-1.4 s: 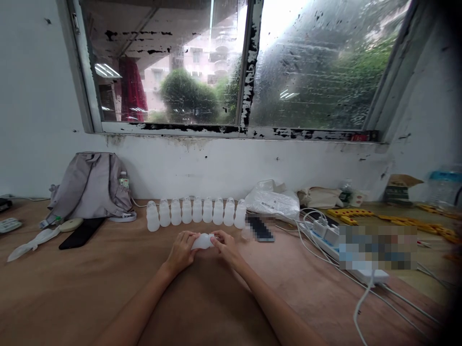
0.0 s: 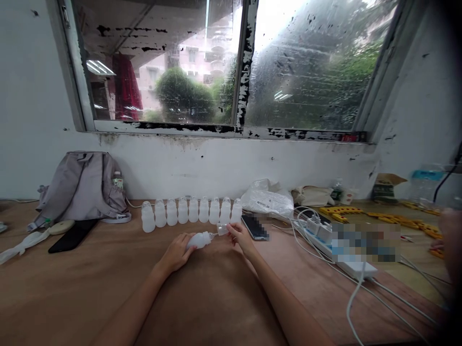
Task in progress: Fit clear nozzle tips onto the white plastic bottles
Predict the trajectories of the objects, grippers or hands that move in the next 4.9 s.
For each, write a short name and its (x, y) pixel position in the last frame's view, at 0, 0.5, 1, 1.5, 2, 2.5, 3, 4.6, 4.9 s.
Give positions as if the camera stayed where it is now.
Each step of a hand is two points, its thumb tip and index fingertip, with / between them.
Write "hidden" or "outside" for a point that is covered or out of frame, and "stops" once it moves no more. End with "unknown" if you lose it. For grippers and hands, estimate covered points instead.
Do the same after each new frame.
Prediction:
white plastic bottle: (196, 241) (196, 243) (197, 241) (196, 242) (196, 242) (195, 237) (185, 239) hidden (135, 226)
clear dome cap: (222, 229) (221, 233) (215, 236) (214, 236) (211, 240) (208, 231) (202, 237) hidden (133, 211)
left hand: (195, 246)/(198, 234) (196, 248)/(200, 236) (196, 247)/(199, 235) (196, 247)/(200, 235) (195, 245)/(198, 236) (190, 241)/(193, 229) (184, 246)/(185, 232) unknown
right hand: (227, 225)/(229, 230) (226, 225)/(231, 236) (220, 238)/(218, 230) (219, 236)/(217, 231) (215, 240)/(214, 234) (212, 237)/(212, 226) (208, 241)/(207, 234) (211, 239)/(211, 234) (228, 229)/(230, 225)

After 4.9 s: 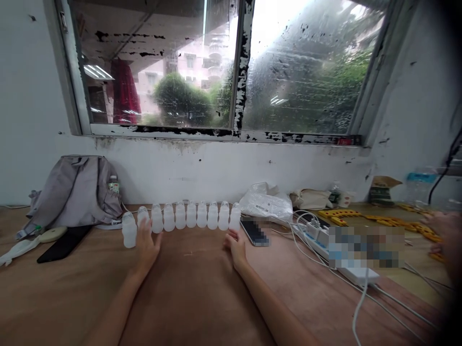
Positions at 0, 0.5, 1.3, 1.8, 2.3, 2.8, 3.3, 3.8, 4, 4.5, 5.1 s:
white plastic bottle: (235, 218) (235, 218) (217, 228) (195, 252) (196, 259) (199, 259) (199, 254) (198, 250) (196, 249) (186, 257) (182, 247)
clear dome cap: (236, 206) (236, 206) (230, 219) (210, 243) (205, 252) (208, 253) (208, 250) (213, 242) (215, 239) (220, 232) (218, 230)
white screw ring: hidden hidden hidden hidden hidden hidden hidden hidden hidden (191, 252) (183, 234)
clear nozzle tip: hidden hidden hidden hidden hidden hidden hidden hidden hidden (197, 247) (184, 228)
left hand: (162, 233)/(153, 220) (185, 251)/(181, 241) (190, 252)/(189, 232) (190, 262)/(196, 243) (197, 264)/(199, 250) (200, 264)/(199, 257) (201, 260)/(198, 255) (199, 257)/(195, 251) (198, 254)/(193, 249) (195, 256)/(188, 253) (191, 247)/(184, 238)
right hand: (227, 234)/(229, 230) (233, 226)/(244, 219) (211, 233)/(221, 225) (204, 239)/(207, 246) (204, 242)/(203, 253) (210, 238)/(207, 251) (206, 235)/(208, 252) (204, 236)/(206, 245) (202, 234)/(204, 242) (219, 224)/(218, 232) (214, 231)/(216, 226)

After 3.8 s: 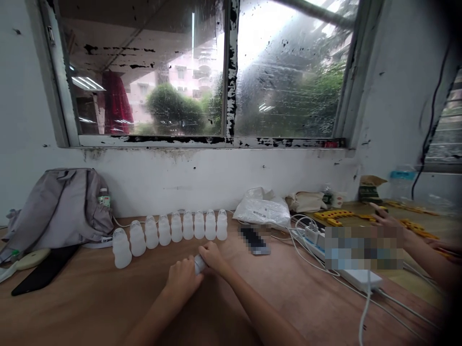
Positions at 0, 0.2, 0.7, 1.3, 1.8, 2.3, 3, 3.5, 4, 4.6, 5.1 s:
white plastic bottle: (196, 266) (195, 264) (184, 275) (179, 264) (191, 284) (187, 297) (184, 292) (182, 293) (175, 272) (187, 245) (236, 221)
clear dome cap: (213, 255) (215, 252) (219, 244) (217, 241) (226, 247) stops
white screw ring: hidden hidden (189, 269) (179, 249) (197, 262) (194, 263) (192, 262) (195, 265) (199, 255) (194, 259) (194, 258)
clear nozzle tip: hidden hidden (195, 263) (180, 242) (202, 255) (196, 254) (195, 253) (199, 258) (202, 252) (198, 252) (195, 252)
left hand: (198, 274)/(193, 267) (197, 271)/(191, 265) (193, 273)/(186, 270) (189, 263)/(181, 253) (198, 285)/(199, 268) (195, 287)/(199, 283) (196, 282)/(196, 283) (195, 282)/(196, 279) (181, 260)/(185, 264) (193, 251)/(183, 233) (195, 265)/(192, 253)
right hand: (202, 249)/(205, 259) (200, 247)/(202, 256) (218, 235)/(217, 243) (212, 243)/(214, 238) (186, 260)/(189, 260) (194, 262)/(189, 251) (196, 256)/(197, 261) (201, 252)/(201, 258) (203, 248)/(201, 247) (190, 241)/(189, 228) (230, 217)/(238, 213)

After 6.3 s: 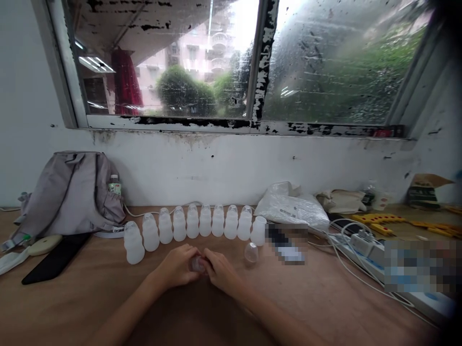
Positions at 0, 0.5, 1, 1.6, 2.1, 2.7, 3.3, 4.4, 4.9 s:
white screw ring: (197, 264) (176, 258) stops
clear nozzle tip: (201, 261) (215, 255) stops
white plastic bottle: (245, 225) (245, 225) (245, 225) (244, 225) (244, 227) (210, 281) (214, 289) (233, 317) (229, 311)
clear dome cap: (247, 210) (247, 210) (247, 210) (246, 210) (248, 212) (223, 247) (229, 241) (255, 251) (253, 254)
white screw ring: hidden hidden hidden hidden hidden hidden (226, 256) (250, 305) (246, 303)
clear nozzle tip: hidden hidden hidden hidden hidden hidden (229, 246) (259, 295) (256, 293)
left hand: (201, 274)/(200, 262) (176, 267)/(178, 258) (175, 265)/(179, 251) (172, 263)/(177, 253) (193, 250)/(196, 236) (222, 262)/(222, 262) (218, 258)/(231, 277) (250, 331)/(246, 309) (247, 329)/(242, 305)
right hand: (204, 261)/(202, 265) (217, 259)/(212, 250) (239, 246)/(233, 244) (247, 219)/(247, 207) (243, 216)/(247, 205) (216, 230)/(231, 248) (230, 220)/(233, 234) (271, 263)/(257, 248) (260, 262)/(251, 245)

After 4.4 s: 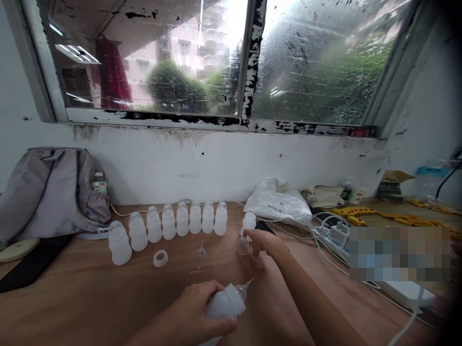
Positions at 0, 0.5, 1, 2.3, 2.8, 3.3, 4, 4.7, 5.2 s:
white plastic bottle: (219, 311) (217, 305) (200, 287) (175, 263) (175, 269) (175, 269) (189, 248) (234, 223) (234, 223)
white screw ring: (235, 299) (232, 297) (214, 278) (195, 247) (197, 248) (198, 247) (206, 276) (207, 274) (204, 271)
clear nozzle tip: (244, 288) (241, 286) (223, 271) (202, 242) (204, 241) (205, 241) (207, 271) (208, 271) (205, 266)
left hand: (234, 323)/(232, 303) (231, 322)/(228, 299) (212, 298)/(210, 278) (192, 262)/(192, 255) (191, 256)/(191, 261) (188, 248)/(193, 258) (199, 255)/(194, 235) (213, 285)/(214, 266) (209, 279)/(210, 258)
right hand: (258, 257)/(245, 243) (248, 256)/(239, 241) unknown

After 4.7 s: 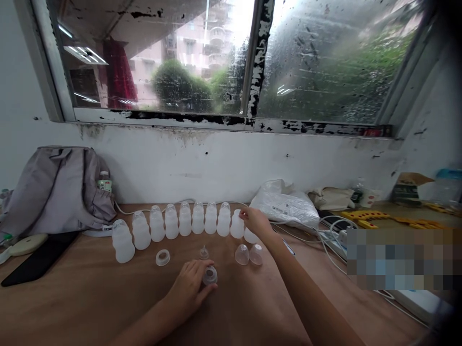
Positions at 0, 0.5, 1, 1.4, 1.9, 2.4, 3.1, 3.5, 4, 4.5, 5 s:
white screw ring: (209, 276) (207, 272) (205, 276) (191, 255) (191, 262) (175, 258) (168, 260) stops
clear nozzle tip: (210, 272) (207, 267) (206, 271) (197, 251) (200, 255) (213, 253) (210, 254) stops
white plastic bottle: (224, 220) (224, 220) (224, 220) (224, 220) (224, 220) (224, 220) (224, 220) (224, 220) (224, 220) (226, 224) (215, 260)
left hand: (215, 287)/(217, 267) (212, 281)/(212, 259) (210, 287)/(207, 267) (199, 263)/(196, 247) (194, 270)/(193, 259) (175, 262)/(175, 252) (165, 266)/(169, 254) (167, 268)/(171, 249) (173, 265)/(177, 245) (184, 255)/(187, 237) (204, 279)/(207, 257)
right hand: (243, 215)/(240, 216) (244, 216)/(241, 218) (243, 214)/(241, 214) (197, 256)/(197, 251) (205, 256)/(198, 252) (217, 254)/(211, 250) (232, 240)/(225, 237) (245, 248)/(239, 242) (229, 221)/(227, 205) (229, 213)/(228, 207) (219, 235)/(215, 231)

